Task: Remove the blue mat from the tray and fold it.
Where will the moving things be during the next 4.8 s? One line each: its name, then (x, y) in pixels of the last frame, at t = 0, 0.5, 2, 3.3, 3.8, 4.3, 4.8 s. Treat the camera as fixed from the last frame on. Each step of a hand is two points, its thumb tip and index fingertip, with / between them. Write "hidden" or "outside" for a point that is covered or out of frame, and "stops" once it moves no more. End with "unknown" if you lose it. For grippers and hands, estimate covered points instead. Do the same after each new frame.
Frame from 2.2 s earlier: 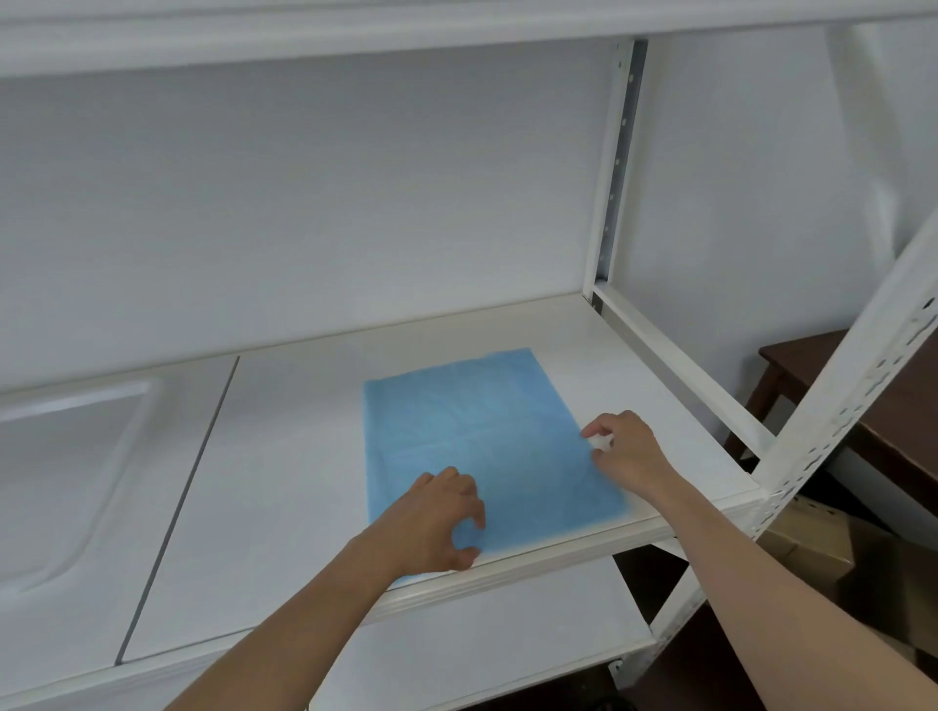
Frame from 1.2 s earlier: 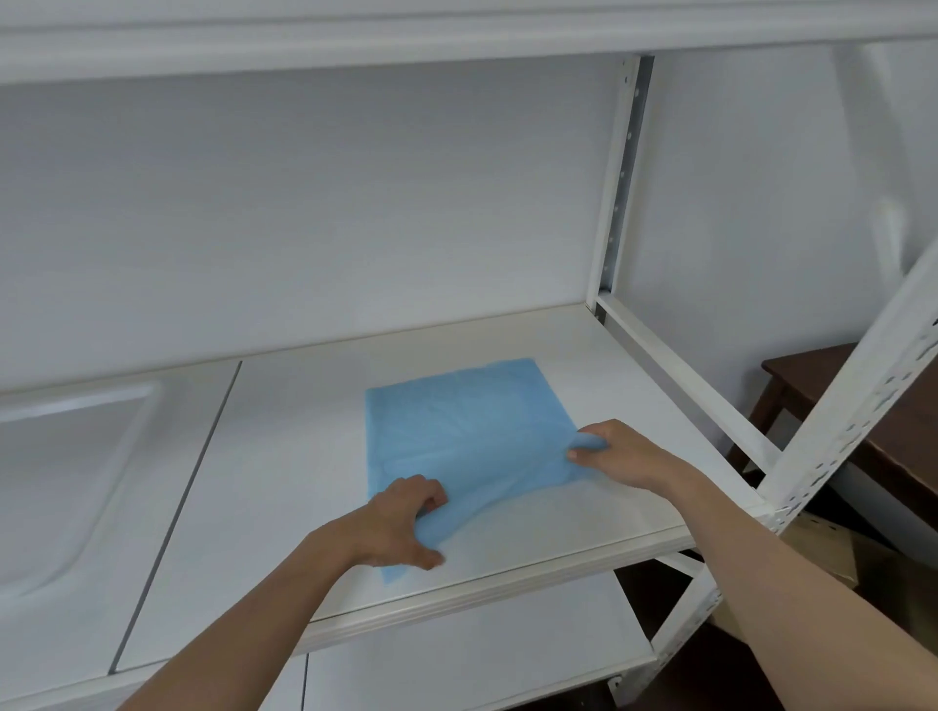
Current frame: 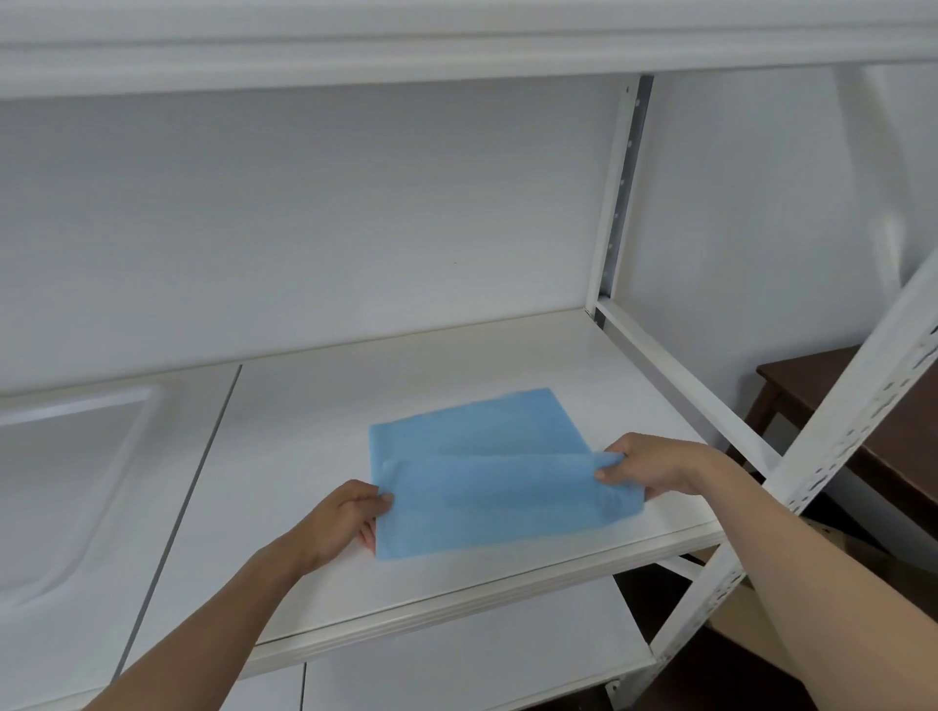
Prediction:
blue mat: (491, 475) (483, 461) (468, 449) (475, 447) (477, 445) (501, 437) (504, 458)
left hand: (393, 501)/(391, 532) (370, 444)/(375, 466) (377, 448)/(368, 427) (367, 470)/(359, 472) (381, 480)/(374, 485) (393, 465)/(405, 450) (431, 473)/(433, 437)
right hand: (596, 475)/(590, 484) (565, 405)/(564, 418) (554, 432)/(546, 403) (481, 453)/(485, 439) (424, 529)/(429, 484) (463, 473)/(450, 464) (515, 486)/(496, 472)

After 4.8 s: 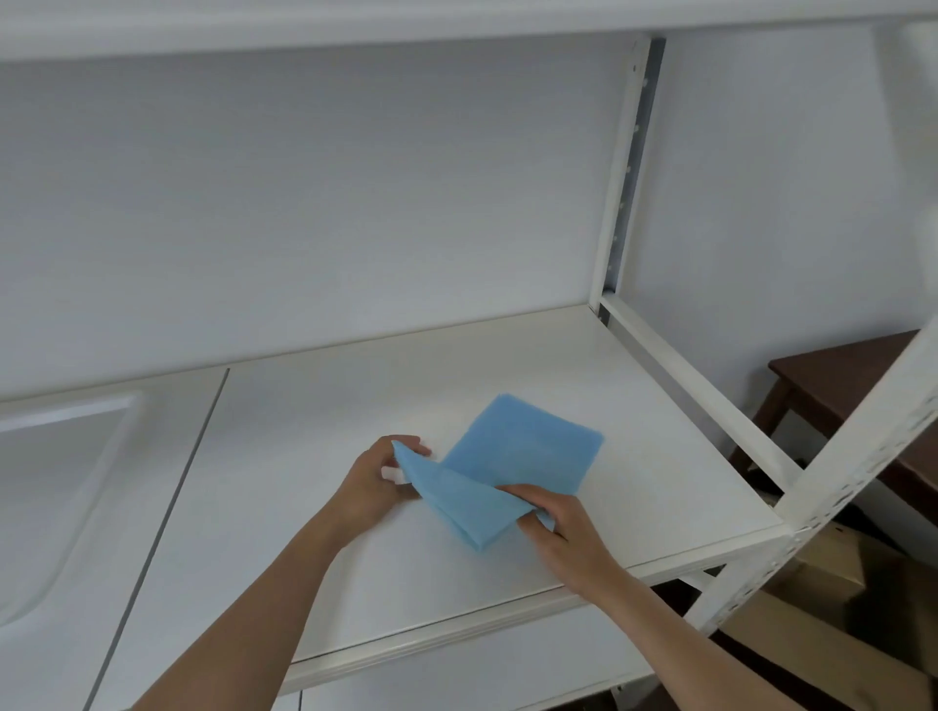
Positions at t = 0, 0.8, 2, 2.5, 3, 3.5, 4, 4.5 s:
blue mat: (501, 472) (527, 461) (533, 460) (536, 461) (508, 466) (508, 480) (504, 489) (468, 438)
left hand: (423, 488)/(425, 449) (470, 451)/(466, 439) (467, 452)/(482, 446) (464, 447)/(480, 441) (450, 448)/(445, 428) (449, 473)/(439, 465) (459, 454)/(453, 454) (420, 424)/(420, 405)
right hand: (512, 505)/(492, 491) (577, 445)/(584, 469) (598, 441)/(599, 452) (595, 446)/(607, 448) (561, 434)/(575, 427) (553, 465)/(562, 462) (520, 449)/(526, 461) (515, 418)/(511, 422)

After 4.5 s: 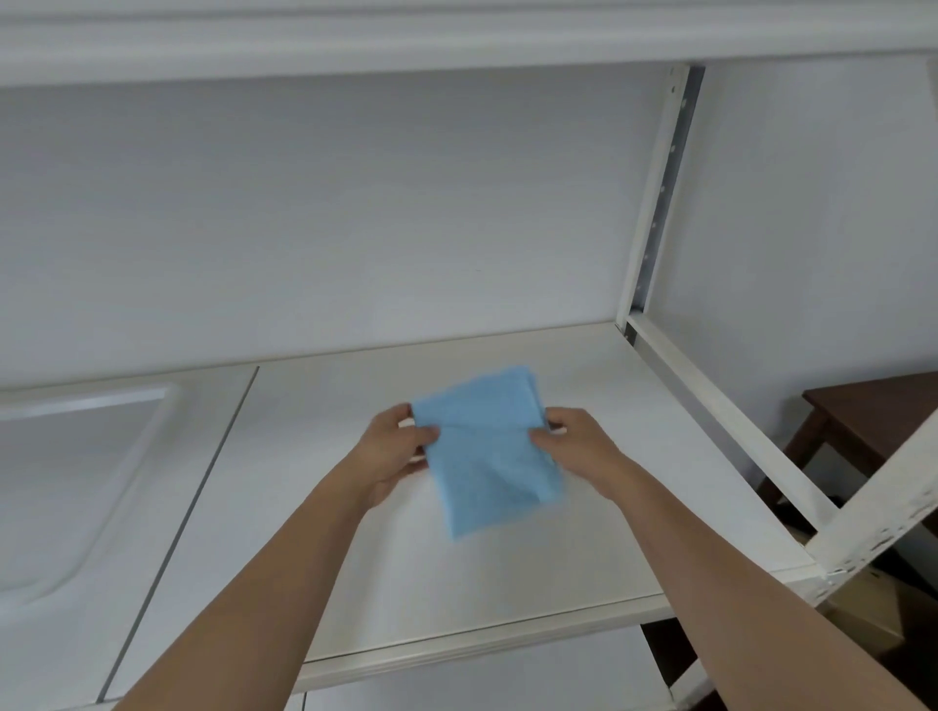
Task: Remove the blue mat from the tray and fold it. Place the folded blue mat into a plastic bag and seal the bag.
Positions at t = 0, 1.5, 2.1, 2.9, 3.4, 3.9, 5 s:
blue mat: (487, 450) (486, 471) (490, 477) (498, 478) (483, 478) (478, 478) hidden
left hand: (439, 433)/(441, 414) (430, 472)/(416, 498) (431, 472)/(423, 488) (458, 476)/(455, 442) (453, 477)/(444, 443) (346, 461)/(342, 436) outside
right hand: (535, 434)/(530, 437) (539, 467)/(559, 492) (541, 474)/(553, 492) (541, 463)/(548, 452) (499, 476)/(521, 443) (464, 441)/(475, 423) outside

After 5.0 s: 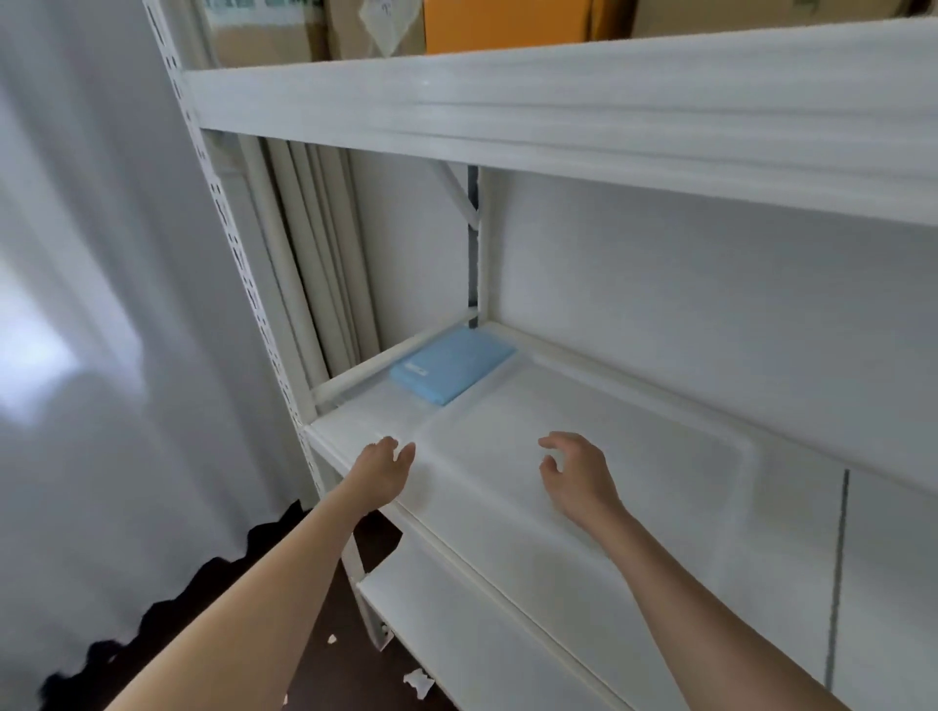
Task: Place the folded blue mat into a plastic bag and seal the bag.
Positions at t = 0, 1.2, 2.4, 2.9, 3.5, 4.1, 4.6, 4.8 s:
labelled plastic pack of blue mats: (451, 364) (459, 370) (510, 422) (626, 484) stops
clear zip bag: hidden hidden hidden (425, 380) (425, 380) (408, 377) (482, 384) (537, 410)
left hand: (410, 443)/(393, 444) (394, 372)/(391, 368) (497, 358)/(505, 380) (636, 432)/(635, 435) (421, 417)/(420, 393) (408, 416)/(415, 416) (522, 382)/(525, 384) (584, 407)/(583, 409)
right hand: (548, 458)/(540, 442) (467, 412)/(458, 415) (583, 418)/(578, 413) (763, 506)/(753, 501) (601, 447)/(593, 423) (560, 425)/(547, 408) (567, 401)/(561, 406) (606, 405)/(595, 420)

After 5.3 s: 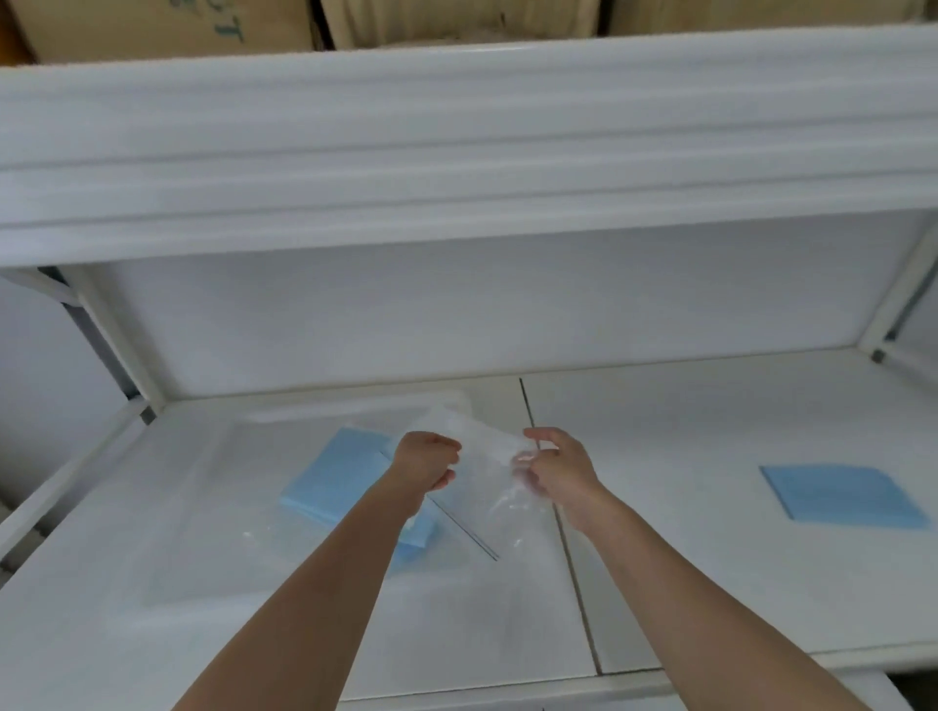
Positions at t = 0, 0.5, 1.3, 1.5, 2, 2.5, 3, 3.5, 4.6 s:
blue mat: (843, 495) (843, 495) (843, 495) (843, 495) (843, 495) (807, 507) (836, 479) (854, 493) (841, 504)
clear zip bag: (469, 481) (573, 491) (592, 481) (609, 489) (698, 440) (719, 401) (737, 402) (758, 423) (706, 452)
left hand: (453, 455)/(460, 452) (538, 491)/(537, 487) (570, 490)/(589, 485) (579, 459)/(567, 452) (723, 453)/(683, 438) (792, 439)/(736, 400) (807, 464)/(757, 398) (822, 488)/(751, 417) (759, 518)/(730, 480)
right hand: (525, 466)/(522, 439) (601, 488)/(584, 481) (616, 531)/(630, 536) (647, 518)/(643, 518) (761, 443)/(750, 447) (837, 489)/(812, 461) (856, 455)/(885, 460) (890, 476)/(885, 481) (890, 487)/(874, 486)

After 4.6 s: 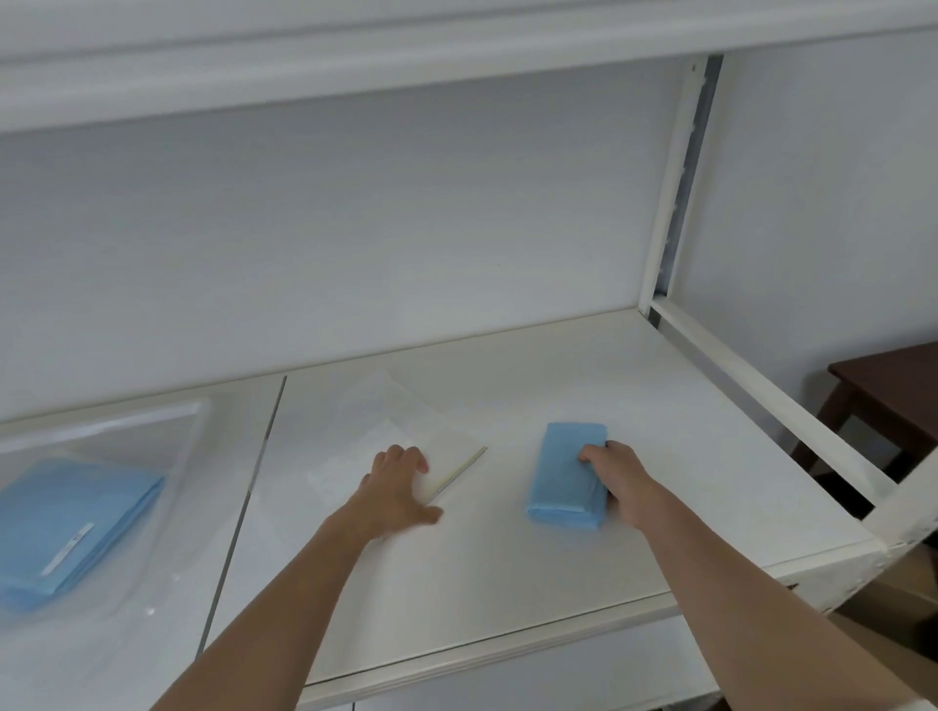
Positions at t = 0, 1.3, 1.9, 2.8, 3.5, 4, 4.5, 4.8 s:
blue mat: (569, 474) (515, 479) (451, 530) (393, 473) (368, 460) stops
clear zip bag: (393, 444) (364, 452) (358, 449) (364, 450) (357, 458) (353, 457) (365, 456) (359, 465)
left hand: (441, 507)/(426, 469) (345, 553)/(341, 486) (315, 547)/(320, 493) (324, 532)/(335, 531) (337, 536)/(340, 521) (337, 562)/(363, 548) (345, 526)/(333, 503) (353, 533)/(347, 513)
right hand: (580, 457)/(578, 456) (534, 481)/(525, 466) (456, 512)/(434, 505) (408, 474)/(402, 454) (392, 486)/(378, 478) (430, 444)/(421, 452) (490, 474)/(467, 451) (501, 496)/(462, 472)

